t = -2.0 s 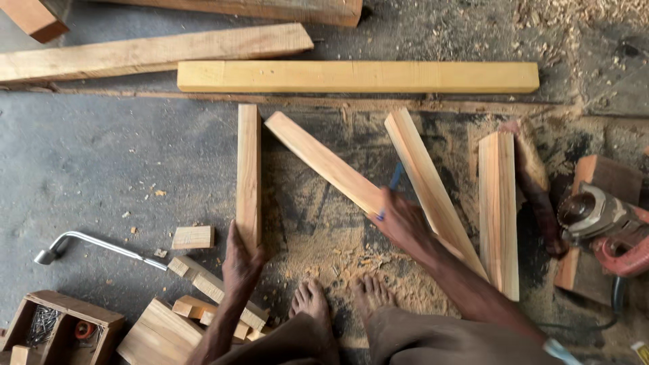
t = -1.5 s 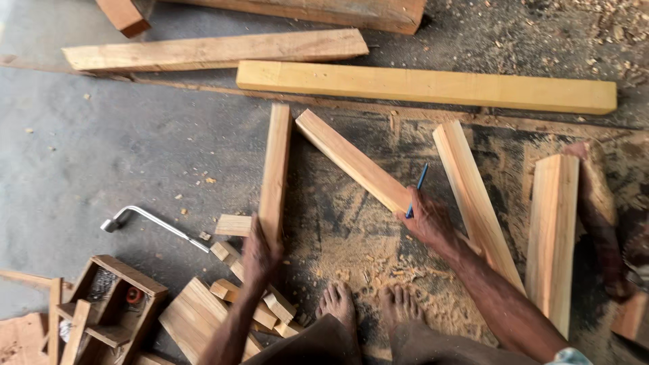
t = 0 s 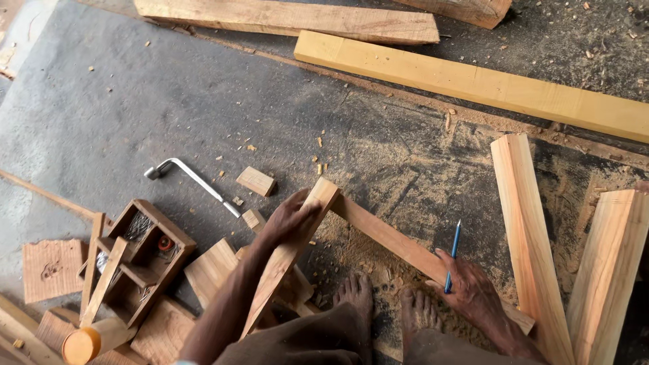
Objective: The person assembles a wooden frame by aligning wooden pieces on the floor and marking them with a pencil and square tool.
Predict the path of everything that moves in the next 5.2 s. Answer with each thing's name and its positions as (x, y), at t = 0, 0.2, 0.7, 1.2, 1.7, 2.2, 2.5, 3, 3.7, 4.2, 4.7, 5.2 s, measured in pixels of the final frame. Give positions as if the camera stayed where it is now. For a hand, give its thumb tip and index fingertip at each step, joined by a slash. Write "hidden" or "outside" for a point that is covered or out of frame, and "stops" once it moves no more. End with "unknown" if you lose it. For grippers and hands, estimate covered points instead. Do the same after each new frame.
thick pale wooden beam: (287, 253) (288, 262) (292, 252) (286, 234) (274, 247) (280, 240) (277, 250) (277, 253) (254, 266) (244, 270) (262, 249) (260, 250)
thin pinkish wooden plank: (426, 262) (428, 269) (407, 250) (411, 258) stops
blue pencil: (453, 257) (453, 257) (406, 233) (437, 190) (475, 204) (359, 189) (346, 199) (336, 202) (353, 189) (359, 200) (344, 199) (333, 198)
left hand: (315, 210)/(304, 193) (317, 205)/(313, 199) (320, 208)/(317, 202) (324, 198)/(319, 198) (318, 197)/(312, 197) (303, 201)/(299, 199) (301, 200)/(298, 198) (300, 207)/(302, 203) (296, 208)/(288, 196) (300, 218)/(269, 182) (296, 207)/(269, 175) (291, 203)/(271, 173)
right hand: (433, 286)/(440, 247) (426, 284)/(440, 246) (402, 237)/(397, 223) (432, 196)/(424, 185) (480, 210)/(463, 197) (357, 193)/(346, 182) (342, 203)/(337, 194) (327, 207)/(325, 201) (344, 192)/(338, 188) (351, 203)/(345, 197) (340, 201)/(336, 194) (326, 198)/(325, 193)

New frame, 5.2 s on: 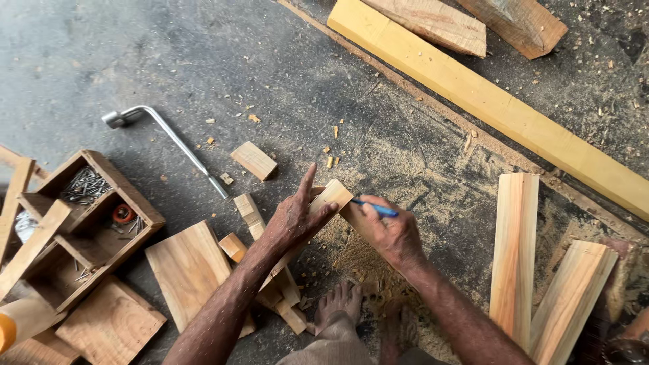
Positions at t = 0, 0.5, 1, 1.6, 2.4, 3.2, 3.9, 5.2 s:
thick pale wooden beam: (287, 246) (270, 264) (286, 244) (359, 245) (376, 250) (372, 244) (379, 244) (382, 250)
thin pinkish wooden plank: (390, 259) (390, 259) (397, 252) (321, 149) stops
blue pencil: (374, 208) (568, 322) (465, 301) (418, 281) (435, 294) (394, 238) (463, 187) (500, 214)
left hand: (335, 205)/(309, 164) (304, 254)/(286, 205) (291, 249)/(277, 225) (384, 216)/(363, 208) (389, 250)/(374, 223) (387, 243)/(372, 215) (392, 246)/(378, 214) (398, 249)/(377, 216)
right hand: (369, 206)/(364, 199) (541, 346)/(539, 304) (444, 317)/(459, 291) (403, 280)/(414, 251) (423, 288)/(412, 274) (392, 238)/(396, 215) (458, 191)/(448, 190) (496, 206)/(482, 203)

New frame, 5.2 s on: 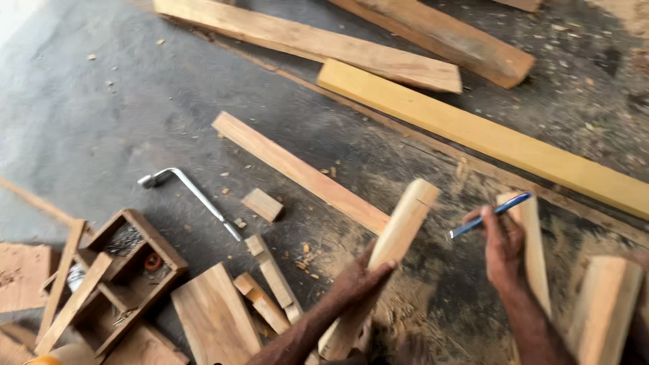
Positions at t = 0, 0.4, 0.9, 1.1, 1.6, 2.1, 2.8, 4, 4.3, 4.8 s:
thick pale wooden beam: (380, 266) (403, 273) (403, 278) (407, 276) (405, 280) (395, 279) (388, 276) (253, 211) stops
thin pinkish wooden plank: (306, 177) (306, 177) (306, 177) (306, 177) (306, 177) (306, 177) (306, 177) (306, 177) (306, 186) (388, 259)
long reddish-grained wooden beam: (534, 264) (534, 264) (534, 264) (534, 264) (534, 264) (534, 264) (534, 264) (537, 325) (468, 224) (460, 179)
blue pencil: (489, 216) (425, 265) (414, 261) (417, 260) (414, 262) (488, 232) (428, 205) outside (524, 254) outside
left hand: (393, 262)/(373, 234) (394, 264)/(380, 236) (396, 266)/(383, 239) (396, 265)/(383, 239) (400, 265)/(391, 241) (405, 271)/(388, 243) (407, 272)/(385, 246) (308, 215)/(294, 188) (359, 243)/(365, 214) (451, 309)/(460, 273)
right hand: (482, 209)/(471, 209) (421, 277)/(413, 265) (408, 279)/(411, 246) (409, 280)/(414, 242) (405, 281)/(410, 245) (493, 228)/(477, 228) (428, 208)/(425, 206) outside/(573, 362) (507, 273)/(532, 246) outside

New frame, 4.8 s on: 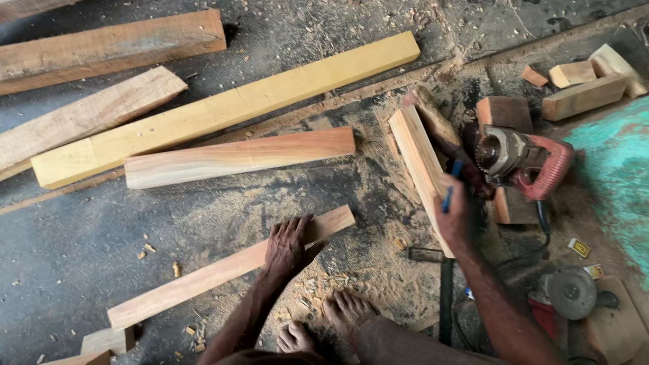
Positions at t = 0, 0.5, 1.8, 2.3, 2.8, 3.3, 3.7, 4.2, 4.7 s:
long reddish-grained wooden beam: (241, 157) (262, 151) (206, 277) (253, 281) (253, 290) (154, 211) (218, 232) (236, 246) (236, 244)
blue pencil: (450, 187) (429, 221) (313, 238) (351, 220) (358, 222) (302, 224) (289, 168) (316, 187) (359, 213)
left hand: (322, 245)/(306, 217) (267, 179)/(244, 143) (215, 274)/(217, 269) (250, 290)/(262, 287) (283, 300)/(267, 263) (170, 213)/(166, 215) (206, 241)/(221, 239) (215, 239)/(208, 252) (121, 305)/(106, 298)
right hand: (433, 196)/(442, 177) (418, 238)/(423, 212) (321, 281)/(310, 246) (356, 260)/(349, 229) (364, 264)/(359, 238) (300, 267)/(294, 224) (308, 189)/(292, 179) (319, 215)/(313, 193) (346, 228)/(354, 204)

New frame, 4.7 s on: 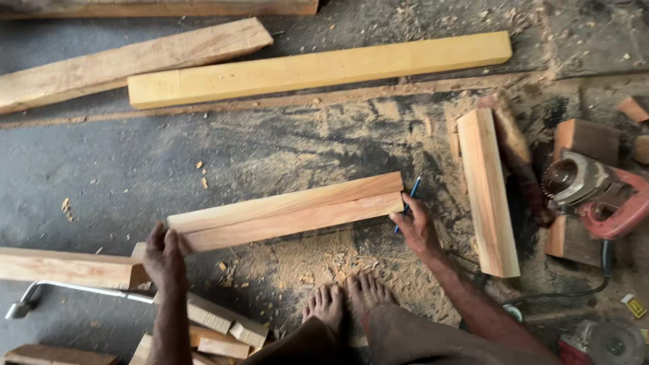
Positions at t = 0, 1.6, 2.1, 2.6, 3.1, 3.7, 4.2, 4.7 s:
thin pinkish wooden plank: (292, 223) (290, 231) (289, 227) (293, 226) (319, 227) (325, 226) (316, 224) (308, 245)
long reddish-grained wooden beam: (286, 203) (303, 202) (295, 206) (278, 206) (290, 208) (295, 207) (293, 204) (287, 214)
blue pencil: (409, 203) hidden (469, 202) (437, 205) (425, 192) (407, 186) (448, 214) (464, 212)
black metal try square: (477, 284) (477, 284) (477, 284) (443, 207) (456, 201) (441, 197) stops
left hand: (175, 231)/(162, 222) (329, 235)/(314, 185) (325, 232)/(315, 189) (317, 233)/(307, 186) (322, 233)/(324, 200) (321, 232)/(326, 204) (318, 232)/(323, 203) (347, 229)/(338, 193)

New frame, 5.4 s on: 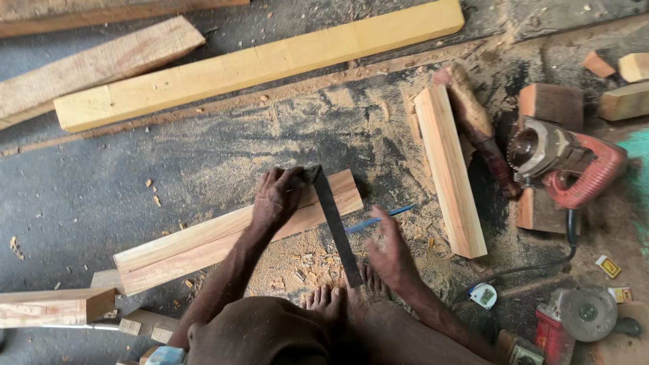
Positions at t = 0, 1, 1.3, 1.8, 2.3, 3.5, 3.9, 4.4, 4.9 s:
thin pinkish wooden plank: (243, 243) (235, 246) (233, 248) (235, 244) (235, 244) (232, 244) stops
long reddish-grained wooden beam: (235, 221) (228, 226) (227, 228) (228, 224) (227, 224) (227, 224) stops
blue pencil: (379, 219) (363, 211) (360, 212) (361, 212) (360, 210) (366, 228) (346, 193) (391, 222) (369, 223)
black metal try square: (333, 215) (329, 216) (329, 218) (329, 215) (329, 214) (328, 216) (327, 213) (349, 208) (350, 204)
left hand: (301, 186)/(299, 169) (298, 193)/(296, 170) (298, 191)/(296, 171) (298, 190)/(295, 169) (297, 190)/(295, 168) (289, 193)/(295, 167) (288, 192)/(294, 166) (306, 187)/(315, 163) (307, 188)/(316, 160)
right hand: (367, 240)/(378, 209) (348, 214)/(351, 189) (346, 217)/(350, 190) (345, 216)/(350, 189) (345, 215)/(350, 186) (353, 223)/(349, 217) (338, 188)/(335, 180) (377, 222)/(372, 211) (362, 221)/(357, 210)

